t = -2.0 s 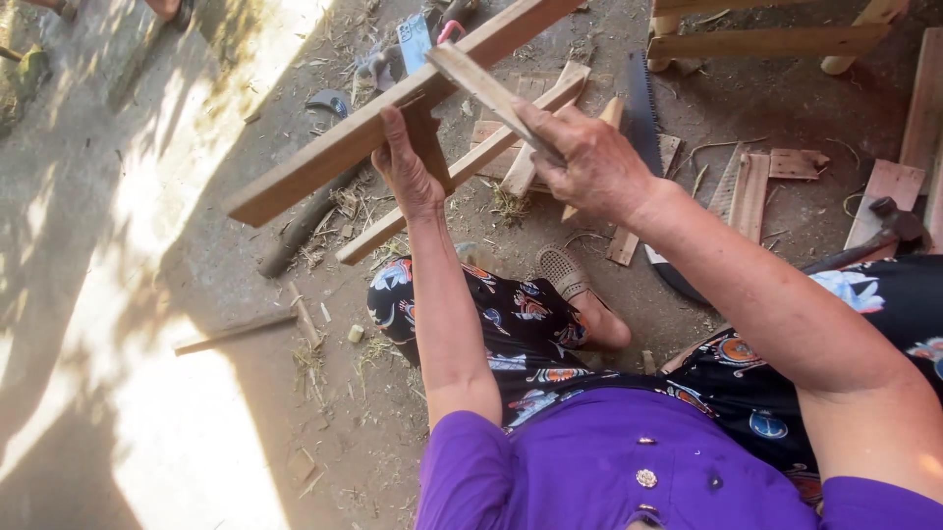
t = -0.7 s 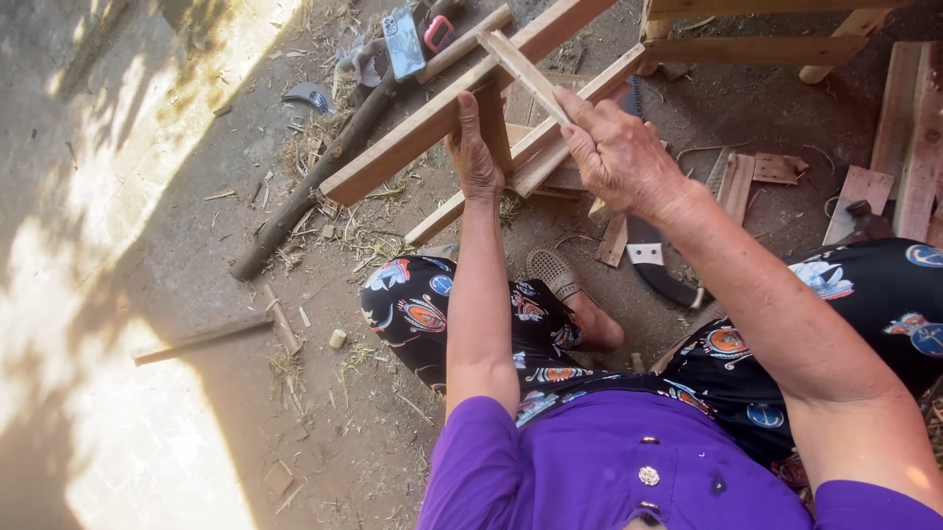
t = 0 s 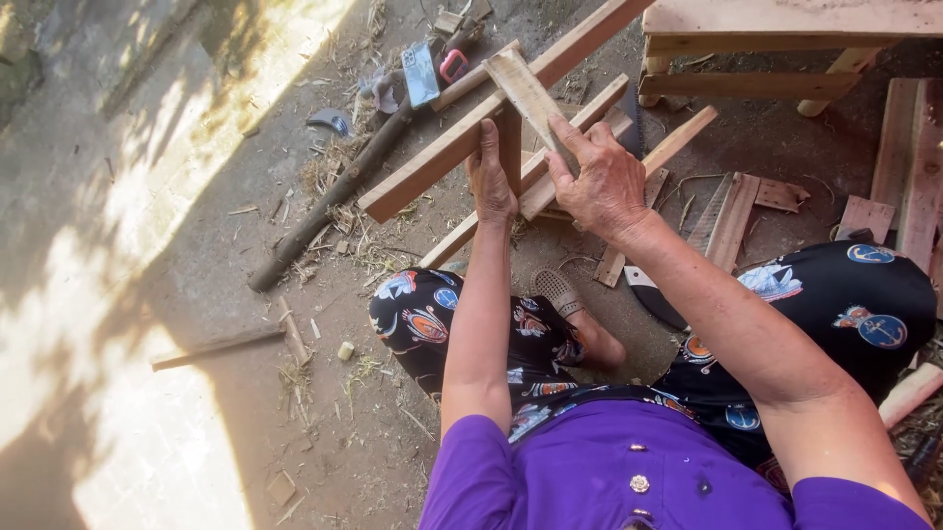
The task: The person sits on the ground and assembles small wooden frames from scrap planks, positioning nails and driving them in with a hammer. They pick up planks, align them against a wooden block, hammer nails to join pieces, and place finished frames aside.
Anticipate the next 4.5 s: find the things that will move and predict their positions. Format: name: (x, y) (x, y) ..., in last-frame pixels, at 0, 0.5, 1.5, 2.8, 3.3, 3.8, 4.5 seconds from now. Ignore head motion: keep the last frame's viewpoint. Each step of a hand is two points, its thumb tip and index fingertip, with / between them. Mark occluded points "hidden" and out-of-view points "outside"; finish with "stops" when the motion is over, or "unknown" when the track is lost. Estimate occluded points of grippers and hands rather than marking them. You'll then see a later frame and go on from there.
wooden frame with two long rails: (498, 106) (497, 110) (498, 117) (506, 109) (495, 118) (494, 92) (539, 78)
L-shaped plank and leg piece: (545, 115) (547, 114) (543, 131) (539, 152) (575, 119) (623, 77) (610, 67)
left hand: (489, 125)/(493, 119) (515, 149)/(502, 145) (497, 88)/(485, 76) (527, 100)/(488, 88) (494, 151)/(474, 118) (479, 118)/(472, 101) (539, 87)/(524, 69)
right hand: (550, 158)/(549, 119) (554, 156)/(546, 120) (548, 173)/(543, 130) (541, 193)/(546, 143) (590, 147)/(583, 107) (636, 113)/(633, 63) (625, 107)/(626, 55)

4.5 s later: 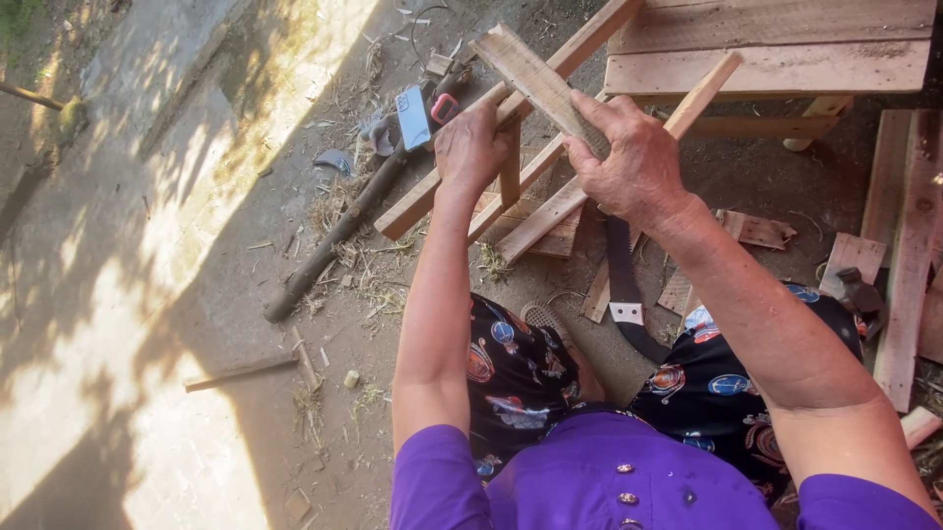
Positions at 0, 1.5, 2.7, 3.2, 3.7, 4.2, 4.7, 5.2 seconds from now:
wooden frame with two long rails: (510, 112) (502, 86) (500, 72) (680, 107) (852, 193) (858, 230) (833, 226) (837, 226)
L-shaped plank and leg piece: (563, 106) (613, 77) (854, 59) outside outside outside (929, 358) (849, 300)
left hand: (509, 120)/(496, 103) (496, 101)/(483, 103) (488, 101)/(467, 114) (649, 140)/(622, 129) (820, 196)/(805, 186) (806, 235)/(802, 218) (787, 241)/(785, 218) (794, 239)/(809, 208)
right hand: (579, 142)/(577, 95) (627, 114)/(630, 63) (838, 90)/(868, 26) outside outside outside (909, 396)/outside (820, 335)/(869, 302)

